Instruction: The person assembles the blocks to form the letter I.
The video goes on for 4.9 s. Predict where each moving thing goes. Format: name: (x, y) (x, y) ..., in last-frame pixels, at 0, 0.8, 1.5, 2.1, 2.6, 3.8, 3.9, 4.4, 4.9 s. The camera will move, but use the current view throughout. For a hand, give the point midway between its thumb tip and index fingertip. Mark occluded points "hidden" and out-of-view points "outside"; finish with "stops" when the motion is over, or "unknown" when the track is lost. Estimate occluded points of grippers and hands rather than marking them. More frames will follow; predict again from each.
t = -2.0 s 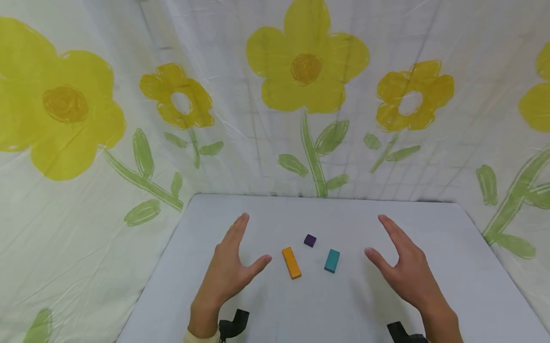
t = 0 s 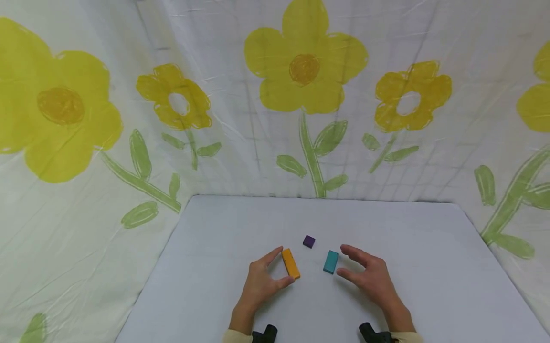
long orange block: (290, 264) (291, 263) (291, 263) (291, 263) (291, 263) (294, 262) (296, 262) (303, 264) (308, 267)
teal block: (331, 262) (331, 261) (331, 261) (330, 261) (331, 261) (335, 261) (335, 262) (335, 265) (327, 275)
left hand: (285, 263) (286, 262) (287, 264) (287, 263) (287, 263) (290, 263) (292, 262) (299, 264) (305, 266)
right hand: (336, 259) (331, 261) (330, 259) (331, 260) (331, 259) (335, 261) (335, 261) (335, 264) (325, 274)

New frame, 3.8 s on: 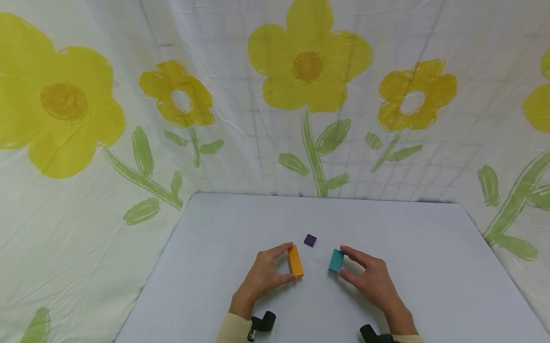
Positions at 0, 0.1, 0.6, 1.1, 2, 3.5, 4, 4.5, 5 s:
long orange block: (296, 261) (297, 261) (304, 262) (309, 265) stops
teal block: (336, 260) (337, 261) (337, 264) (328, 274) (318, 291) (311, 305) (311, 306) (311, 306) (310, 301)
left hand: (292, 261) (293, 261) (300, 263) (307, 265) (307, 265) (306, 264) stops
right hand: (336, 260) (337, 260) (336, 263) (326, 273) (315, 289) (308, 305) (312, 312) (309, 314) (307, 309)

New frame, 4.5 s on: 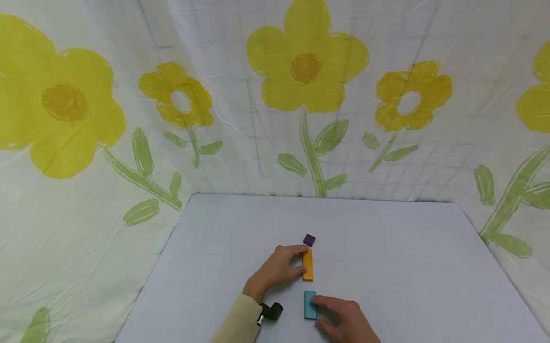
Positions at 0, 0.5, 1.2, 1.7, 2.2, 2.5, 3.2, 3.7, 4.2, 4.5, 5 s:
teal block: (310, 305) (308, 300) (307, 292) stops
right hand: (308, 312) (306, 308) (306, 298) (306, 296) (307, 295) (308, 291) (323, 260) (319, 247) (313, 241) (310, 238) (306, 236)

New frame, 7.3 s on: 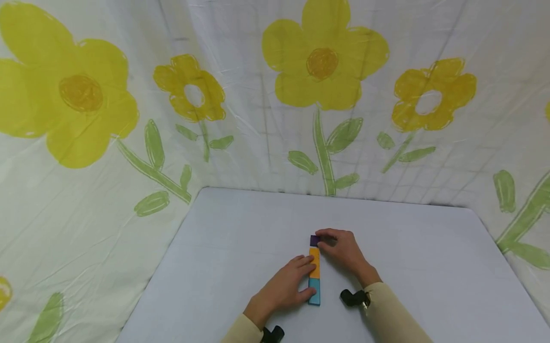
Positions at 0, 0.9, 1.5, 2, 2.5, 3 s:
right hand: (313, 239) (313, 240) (313, 240) (313, 240) (314, 239) (332, 230)

